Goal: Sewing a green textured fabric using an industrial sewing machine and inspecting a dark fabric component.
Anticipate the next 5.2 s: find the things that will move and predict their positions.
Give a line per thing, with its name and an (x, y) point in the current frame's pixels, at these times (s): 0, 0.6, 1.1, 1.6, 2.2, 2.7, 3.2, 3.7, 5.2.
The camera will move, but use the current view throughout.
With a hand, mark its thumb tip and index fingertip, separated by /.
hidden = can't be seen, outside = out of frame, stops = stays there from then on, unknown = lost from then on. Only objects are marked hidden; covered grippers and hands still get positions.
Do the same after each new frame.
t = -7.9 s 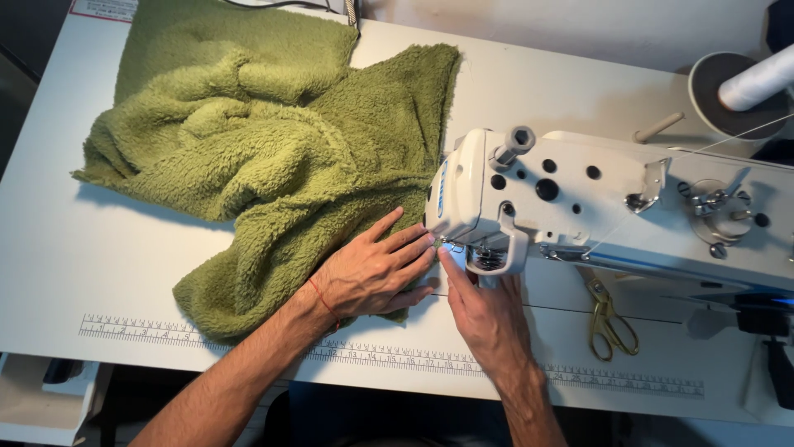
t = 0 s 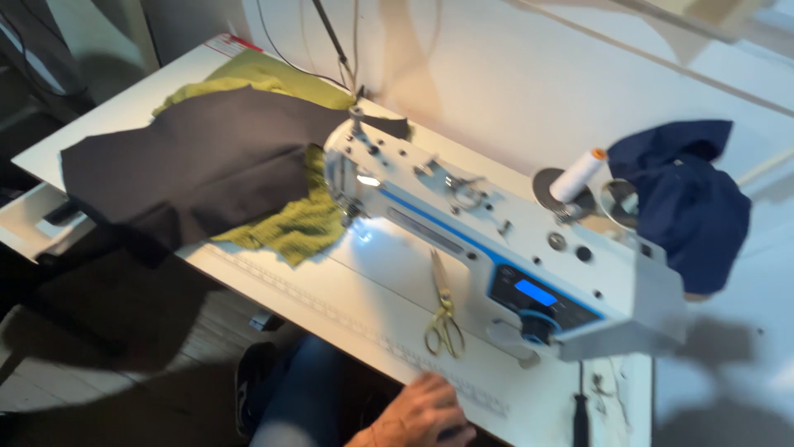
dark grey fabric piece: (198, 161) (191, 150) (224, 156) (225, 152) (237, 160) (245, 165) (248, 166) (236, 164) (231, 168)
left hand: (469, 433)/(450, 424) (249, 219)/(256, 192) (243, 215)/(245, 203) (252, 212)/(259, 212) (258, 224)/(263, 211) (259, 232)/(266, 218) (260, 230)/(267, 214) (274, 218)/(272, 185) (226, 228)/(224, 197)

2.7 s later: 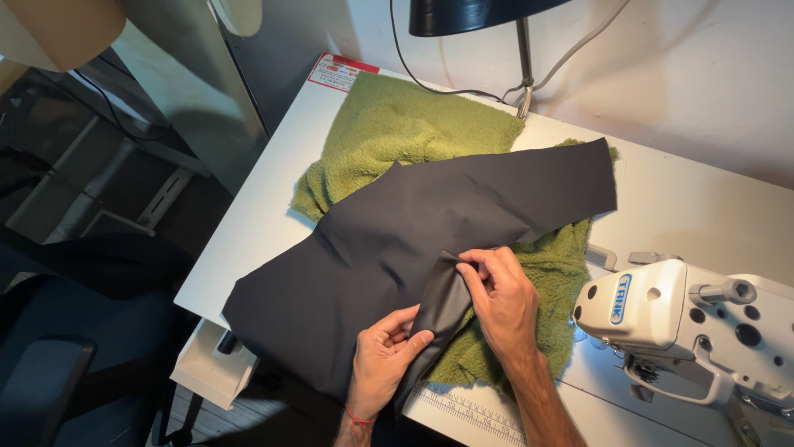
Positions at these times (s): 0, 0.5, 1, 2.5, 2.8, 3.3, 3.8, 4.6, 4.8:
dark grey fabric piece: (399, 255) (404, 257) (400, 269) (387, 268) (384, 260) (390, 254) stops
left hand: (428, 336)/(423, 306) (431, 335)/(428, 305) (488, 359)/(476, 312) (411, 366)/(386, 310) (350, 381)/(340, 371) (284, 368)/(283, 357) (227, 360)/(251, 357) (235, 365)/(268, 375) (245, 357)/(266, 366)
right hand: (460, 268)/(465, 255) (473, 269)/(475, 257) (536, 337)/(509, 304) (443, 273)/(452, 236) (442, 264)/(458, 242) (452, 201)/(466, 199) (457, 199)/(464, 200) (450, 197)/(455, 200) (447, 197)/(461, 209)

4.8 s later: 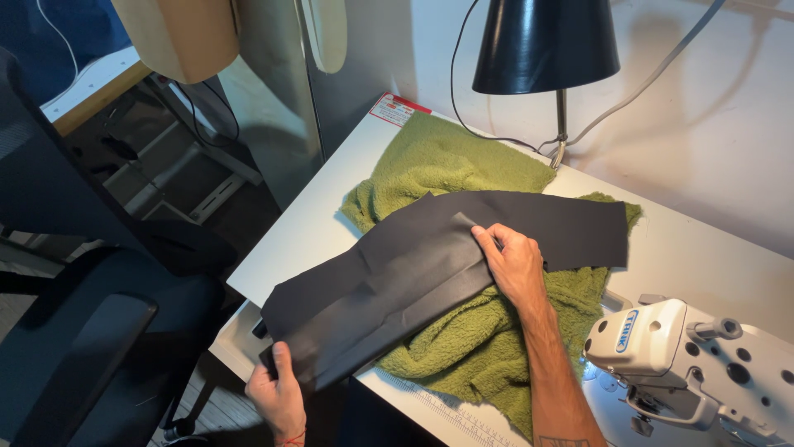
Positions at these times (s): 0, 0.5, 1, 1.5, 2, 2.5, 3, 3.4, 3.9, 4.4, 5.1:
dark grey fabric piece: (413, 269) (421, 274) (421, 284) (426, 277) (420, 285) (425, 282) (432, 292) (426, 298) (423, 303) (430, 313) (429, 318)
left hand: (273, 344)/(289, 357) (283, 348)/(284, 352) (185, 403)/(216, 362) (308, 362)/(282, 335) (290, 370)/(267, 344) (301, 358)/(301, 349) (282, 345)/(301, 353) (272, 383)/(294, 390) (349, 444)/(351, 414) (305, 383)/(290, 364) (307, 366)/(303, 352)
right hand: (477, 228)/(488, 241) (487, 231)/(502, 228) (552, 209)/(545, 191) (487, 251)/(483, 231) (487, 252)/(486, 230) (512, 271)/(515, 261) (515, 247)/(515, 248) (532, 268)/(524, 278) (515, 341)/(535, 314) (524, 352)/(558, 316) (539, 345)/(542, 322)

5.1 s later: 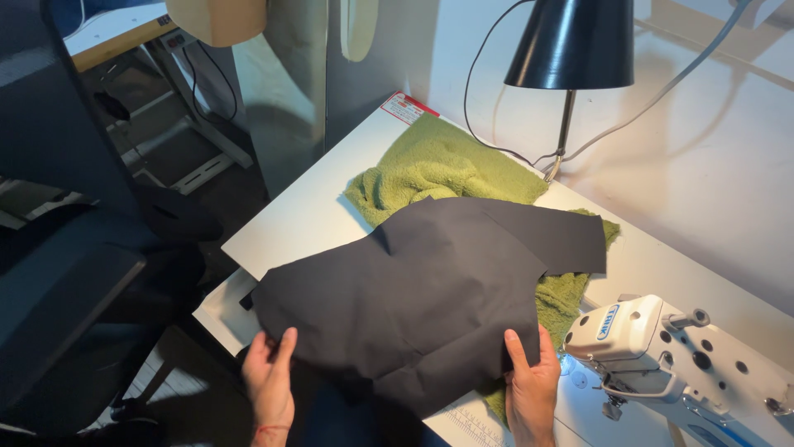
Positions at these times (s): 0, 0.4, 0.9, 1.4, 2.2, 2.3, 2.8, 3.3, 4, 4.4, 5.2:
dark grey fabric piece: (416, 298) (387, 309) (404, 333) (428, 333) (438, 362) (440, 359) (448, 365) (463, 295) (420, 276) (418, 276) (418, 282)
left hand: (290, 331)/(287, 318) (214, 349)/(219, 348) (289, 410)/(273, 397) (357, 312)/(333, 276) (359, 407)/(339, 363) (352, 404)/(331, 336) (337, 392)/(332, 376) (365, 280)/(369, 251) (357, 253)/(343, 225) (354, 248)/(347, 234) (340, 250)/(335, 230)
right hand: (513, 335)/(518, 316) (512, 323)/(511, 298) (502, 288)/(502, 269) (504, 274)/(503, 255) (528, 263)/(540, 243) (533, 260)/(550, 246) (605, 261)/(613, 230) (679, 96)/(692, 48) (480, 140)/(477, 142) (487, 145)/(483, 138) (403, 234)/(431, 176)

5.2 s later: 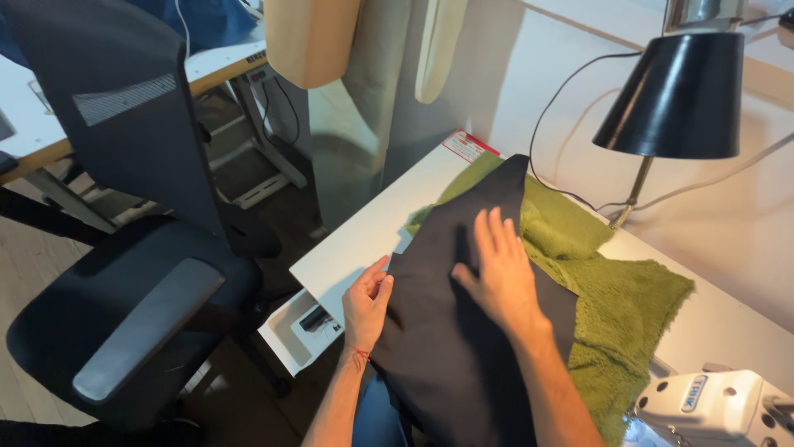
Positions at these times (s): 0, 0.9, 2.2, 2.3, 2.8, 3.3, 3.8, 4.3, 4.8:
dark grey fabric piece: (469, 317) (465, 318) (498, 314) (495, 321) (512, 392) (477, 434) (495, 423) (479, 363) (445, 308)
left hand: (390, 278)/(386, 258) (391, 275)/(386, 261) (524, 386)/(543, 361) (560, 410)/(576, 377) (461, 416)/(438, 411) (375, 426)/(439, 351) (426, 403)/(465, 381) (453, 330)/(453, 281) (397, 179)/(399, 160)
right hand: (456, 267)/(489, 212) (463, 303)/(509, 248) (445, 404)/(440, 369) unknown

